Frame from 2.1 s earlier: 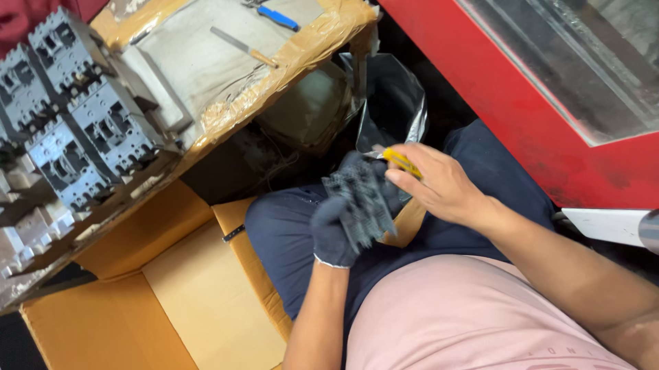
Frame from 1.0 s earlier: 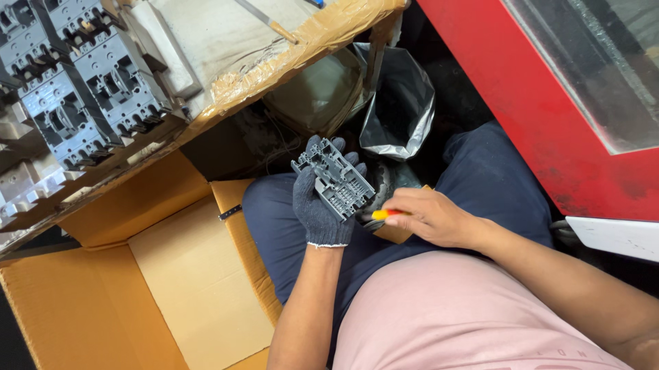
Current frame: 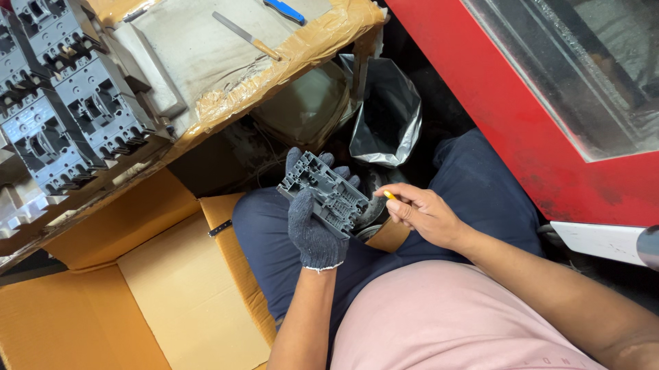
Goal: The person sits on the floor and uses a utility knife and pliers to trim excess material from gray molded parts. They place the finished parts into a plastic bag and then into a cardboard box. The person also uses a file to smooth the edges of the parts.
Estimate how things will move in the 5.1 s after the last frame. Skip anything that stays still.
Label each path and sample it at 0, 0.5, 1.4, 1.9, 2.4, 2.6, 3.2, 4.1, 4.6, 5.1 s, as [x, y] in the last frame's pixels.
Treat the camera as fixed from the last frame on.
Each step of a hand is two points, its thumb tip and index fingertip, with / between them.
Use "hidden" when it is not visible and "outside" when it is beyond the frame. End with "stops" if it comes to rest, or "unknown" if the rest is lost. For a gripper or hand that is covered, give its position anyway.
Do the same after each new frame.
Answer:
gray molded plastic housing: [324, 194] [326, 195] [321, 192] [325, 194] [331, 199] [333, 198] [338, 199] [331, 204] [357, 197] [293, 232]
yellow utility knife: [401, 202] [391, 215] [373, 267] [386, 209] [398, 205] [396, 206] [373, 214] [386, 209] [415, 199] [425, 169]
left hand: [307, 197]/[304, 160] [303, 194]/[306, 155] [303, 184]/[309, 160] [303, 189]/[305, 154] [312, 207]/[307, 152] [314, 206]/[312, 148] [324, 208]/[322, 154] [301, 206]/[313, 154] [329, 180]/[343, 170] [347, 219]/[302, 178]
right hand: [390, 203]/[377, 196] [380, 217]/[373, 204] [360, 273]/[352, 270] [363, 212]/[355, 200] [380, 217]/[373, 200] [379, 217]/[372, 195] [365, 222]/[381, 220] [382, 216]/[379, 200] [394, 206]/[395, 185] [402, 175]/[393, 172]

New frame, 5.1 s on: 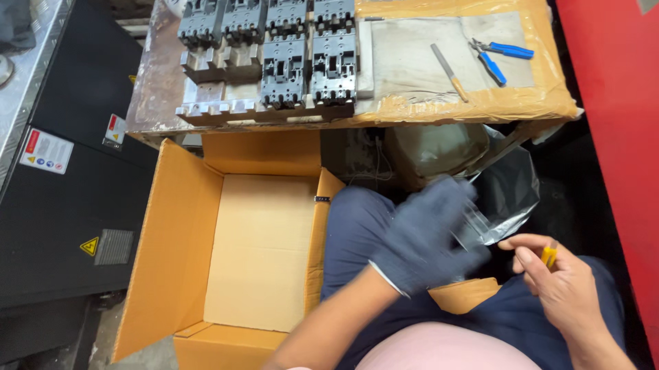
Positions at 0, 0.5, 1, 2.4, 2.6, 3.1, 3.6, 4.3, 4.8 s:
gray molded plastic housing: [468, 226] [187, 43] [216, 38] [212, 64] [212, 64] hidden hidden hidden hidden
gray molded plastic housing: [283, 71] [283, 71] [283, 71] [283, 71] [283, 71] [283, 71] [283, 71] [283, 71] [354, 78]
yellow utility knife: [550, 257] [520, 269] [508, 270] [493, 243] [491, 162] [465, 77] stops
small clear plastic bag: hidden hidden hidden hidden hidden hidden hidden [459, 206] [514, 274]
left hand: [482, 250]/[468, 195] [204, 46]/[168, 10] [226, 43]/[212, 29] [300, 45]/[262, 12] [299, 63]/[265, 27] [281, 64]/[260, 38] [281, 78]/[274, 56] [284, 103]/[275, 77] [306, 163]/[292, 132]
right hand: [519, 250]/[509, 243] [515, 257]/[507, 255] [501, 259]/[494, 257] [495, 243]/[485, 229] [498, 155]/[487, 146] [459, 160]/[453, 155] [428, 138]/[430, 132] [465, 206]/[456, 200] [531, 285]/[504, 270]

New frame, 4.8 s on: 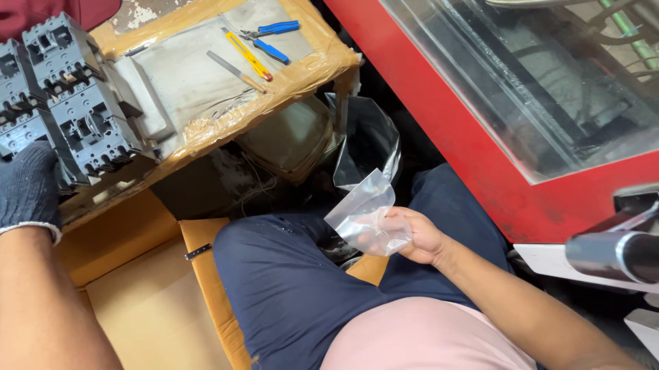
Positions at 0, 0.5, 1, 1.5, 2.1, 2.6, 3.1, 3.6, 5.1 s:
gray molded plastic housing: [31, 144] [233, 254] [315, 247] [311, 230] [323, 233] [362, 266] [343, 250] [348, 247] [342, 242]
small clear plastic bag: [369, 216] [353, 200] [352, 221] [349, 233] [358, 233] [363, 205] [358, 193] [360, 193] [334, 206]
left hand: [65, 261]/[32, 232] [192, 261]/[227, 213] [300, 257]/[311, 229] [308, 243]/[312, 221] [314, 238]/[323, 221] [345, 260]/[357, 227] [333, 248]/[339, 217] [344, 250]/[324, 214] [332, 236]/[325, 213]
right hand: [382, 218]/[361, 216] [366, 199]/[353, 199] [359, 226]/[350, 231] [349, 233]/[340, 229] [349, 209]/[356, 220] [379, 177]/[378, 194] [377, 179]/[367, 189] [372, 182]/[361, 193] [346, 231]/[355, 231]

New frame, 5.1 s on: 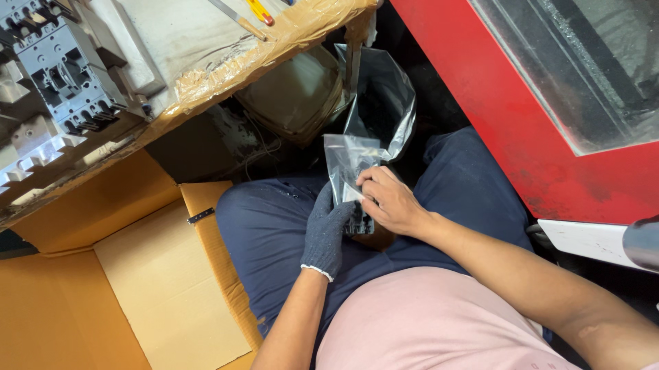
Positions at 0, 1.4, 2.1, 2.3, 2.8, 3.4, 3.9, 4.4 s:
gray molded plastic housing: [358, 211] [368, 245] [366, 202] [345, 206] [207, 321] [253, 340] [234, 343] [234, 343]
small clear plastic bag: [352, 173] [368, 241] [367, 198] [345, 203] [207, 321] [253, 340] [234, 343] [234, 343]
left hand: [348, 204]/[342, 180] [327, 208]/[334, 194] [372, 211]/[347, 181] [341, 205]/[320, 182] [208, 318]/[205, 306] [239, 331]/[244, 322] [206, 321]/[193, 304] outside
right hand: [363, 199]/[372, 200] [367, 207]/[342, 238] [353, 233]/[372, 179] [357, 245]/[357, 190] [366, 200]/[356, 184] [365, 186]/[356, 171] [347, 162]/[343, 149] [358, 185]/[357, 175]

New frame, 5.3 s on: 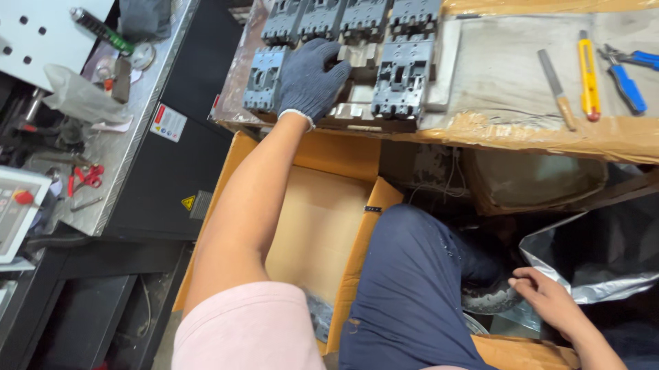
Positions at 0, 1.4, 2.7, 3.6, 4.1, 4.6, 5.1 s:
left hand: [345, 64]/[338, 52] [347, 56]/[342, 51] [348, 58]/[341, 54] [349, 56]/[342, 52] [342, 53]/[338, 50] [340, 50]/[337, 50] [347, 53]/[341, 48]
right hand: [514, 285]/[514, 276] [504, 281]/[510, 273] [502, 283]/[508, 275] stops

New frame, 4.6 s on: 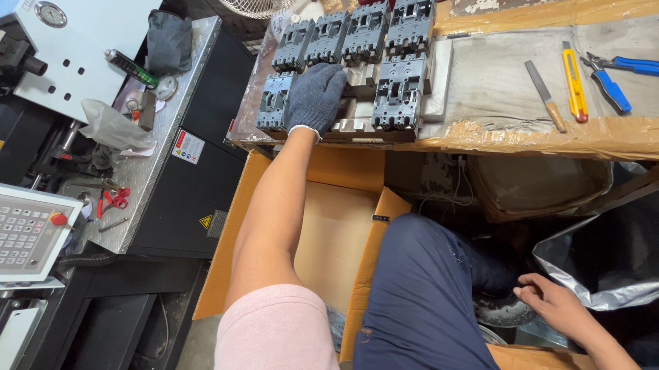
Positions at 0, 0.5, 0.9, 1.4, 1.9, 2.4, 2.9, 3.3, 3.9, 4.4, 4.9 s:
left hand: [342, 74]/[340, 75] [348, 76]/[343, 73] [344, 76]/[342, 74] [353, 82]/[342, 75] [349, 77]/[343, 72] [343, 76]/[341, 74] [341, 77]/[341, 77] [351, 80]/[344, 77] stops

